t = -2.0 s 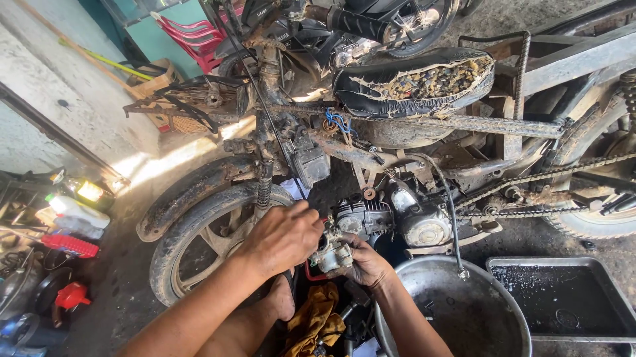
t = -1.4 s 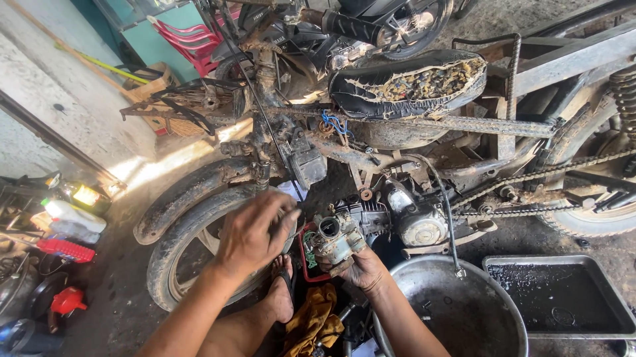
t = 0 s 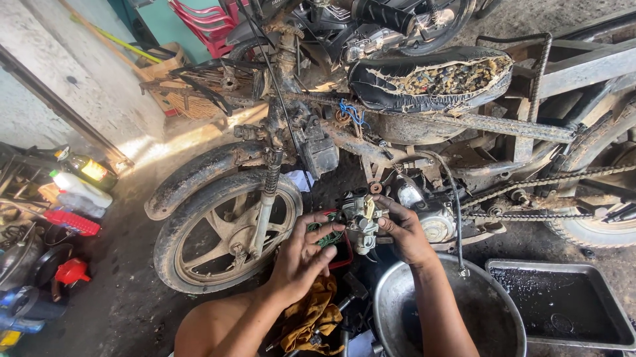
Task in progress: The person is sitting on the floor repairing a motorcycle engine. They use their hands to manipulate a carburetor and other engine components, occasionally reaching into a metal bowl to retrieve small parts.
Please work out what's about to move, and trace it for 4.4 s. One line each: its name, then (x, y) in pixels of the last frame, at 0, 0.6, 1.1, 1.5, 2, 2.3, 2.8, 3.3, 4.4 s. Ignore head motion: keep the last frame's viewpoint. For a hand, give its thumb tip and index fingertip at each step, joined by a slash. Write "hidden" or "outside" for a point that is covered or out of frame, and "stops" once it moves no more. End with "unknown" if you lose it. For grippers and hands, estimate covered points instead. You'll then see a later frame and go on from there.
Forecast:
metal carburetor with intake pipe: (362, 222) (362, 225) (357, 229) (363, 223) (383, 209) (392, 206) (345, 223) (342, 214) (344, 214)
left hand: (330, 248)/(324, 218) (350, 265)/(343, 220) (308, 211)/(320, 211) (292, 214)/(301, 211) (366, 260)/(364, 254) (377, 276)/(366, 256) (352, 220)/(349, 209) (350, 208)/(346, 197) (353, 211)/(347, 197)
right hand: (377, 220)/(373, 199) (376, 223)/(370, 202) (374, 230)/(368, 208) (381, 225)/(375, 201) (399, 212)/(398, 190) (406, 210)/(408, 188) (363, 238)/(383, 213) unknown

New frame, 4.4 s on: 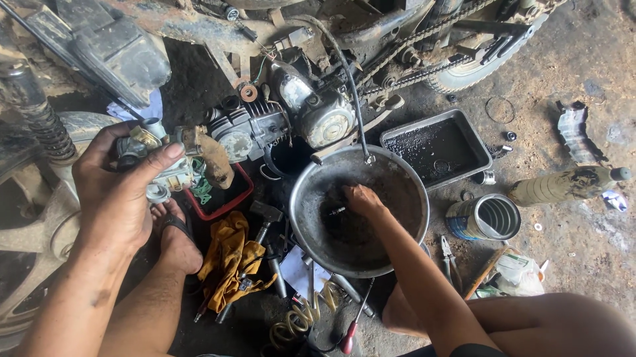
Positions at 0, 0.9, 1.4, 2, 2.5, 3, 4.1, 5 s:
metal carburetor with intake pipe: (162, 162) (161, 161) (166, 162) (163, 162) (155, 162) (136, 141) (168, 107) (164, 96)
small dark bolts: hidden hidden hidden (361, 184) (347, 188) hidden hidden hidden
left hand: (174, 152)/(154, 129) (174, 152)/(152, 130) (178, 152)/(157, 130) (174, 152)/(151, 128) (163, 148)/(137, 128) (150, 133)/(127, 120) (183, 108)/(171, 105) (181, 94)/(156, 83)
right hand: (346, 190)/(346, 191) (351, 201)/(352, 189) (347, 206)/(352, 196) (363, 178)/(357, 179) (342, 177)/(338, 181) (262, 183)/(262, 181) (244, 142)/(248, 142) (223, 100)/(202, 87)

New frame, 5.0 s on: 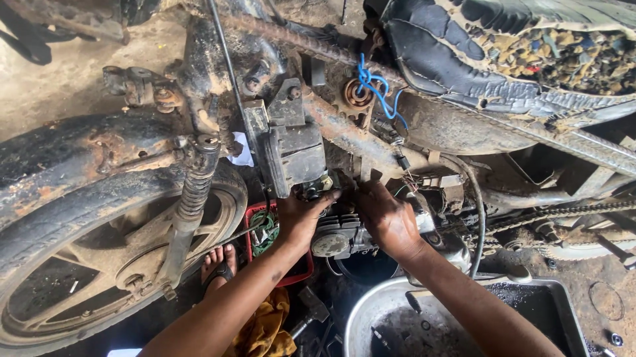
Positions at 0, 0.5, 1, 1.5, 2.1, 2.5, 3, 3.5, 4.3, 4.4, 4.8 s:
left hand: (337, 195)/(314, 171) (340, 194)/(317, 185) (339, 192)/(319, 179) (339, 193)/(325, 183) (338, 194)/(321, 182) (339, 194)/(322, 184) (338, 194)/(323, 180) (339, 196)/(325, 195) (339, 195)/(326, 187) (339, 196)/(326, 189) (340, 195)/(324, 183)
right hand: (366, 210)/(355, 194) (363, 206)/(355, 190) (365, 210)/(359, 195) (370, 213)/(365, 198) (371, 203)/(371, 199) (359, 203)/(365, 202) (356, 206)/(360, 202) (357, 210)/(361, 200) stops

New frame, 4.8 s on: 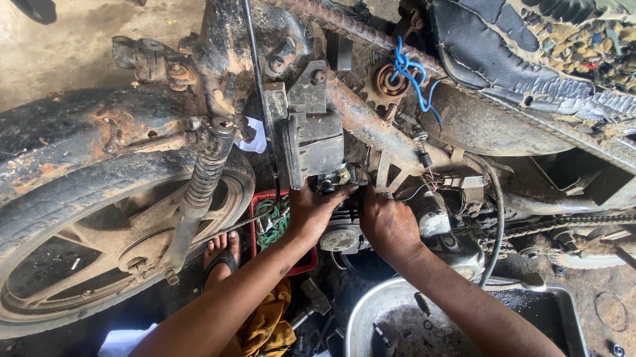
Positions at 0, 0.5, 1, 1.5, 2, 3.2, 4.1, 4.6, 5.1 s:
metal carburetor with intake pipe: (336, 178) (337, 179) (334, 178) (339, 183) (341, 186) (330, 192) (336, 187) stops
left hand: (353, 190)/(336, 176) (352, 190)/(337, 184) (352, 190)/(332, 173) (354, 195)/(329, 185) (348, 253)/(336, 234) (303, 222)/(305, 210) (325, 182)/(320, 168) (329, 186)/(322, 172) (323, 191)/(319, 171)
right hand: (369, 205)/(371, 192) (371, 204)/(373, 191) (371, 207)/(373, 189) (365, 244)/(366, 252) (392, 241)/(358, 255) (351, 195)/(349, 155) (348, 188)/(352, 154) stops

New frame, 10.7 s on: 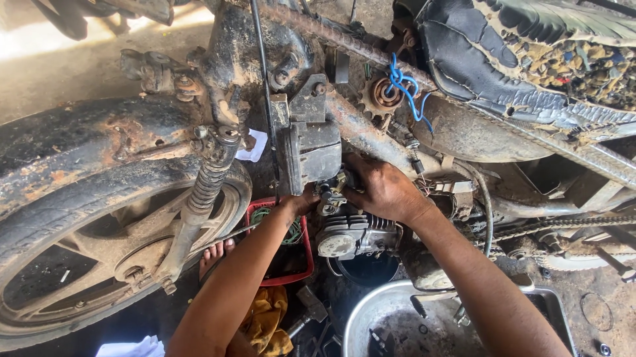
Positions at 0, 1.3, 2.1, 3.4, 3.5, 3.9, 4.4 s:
left hand: (322, 198)/(313, 181) (323, 197)/(307, 176) (319, 195)/(305, 173) (314, 211)/(303, 182) (314, 204)/(303, 177) (310, 185)/(301, 158) (301, 162)/(305, 156)

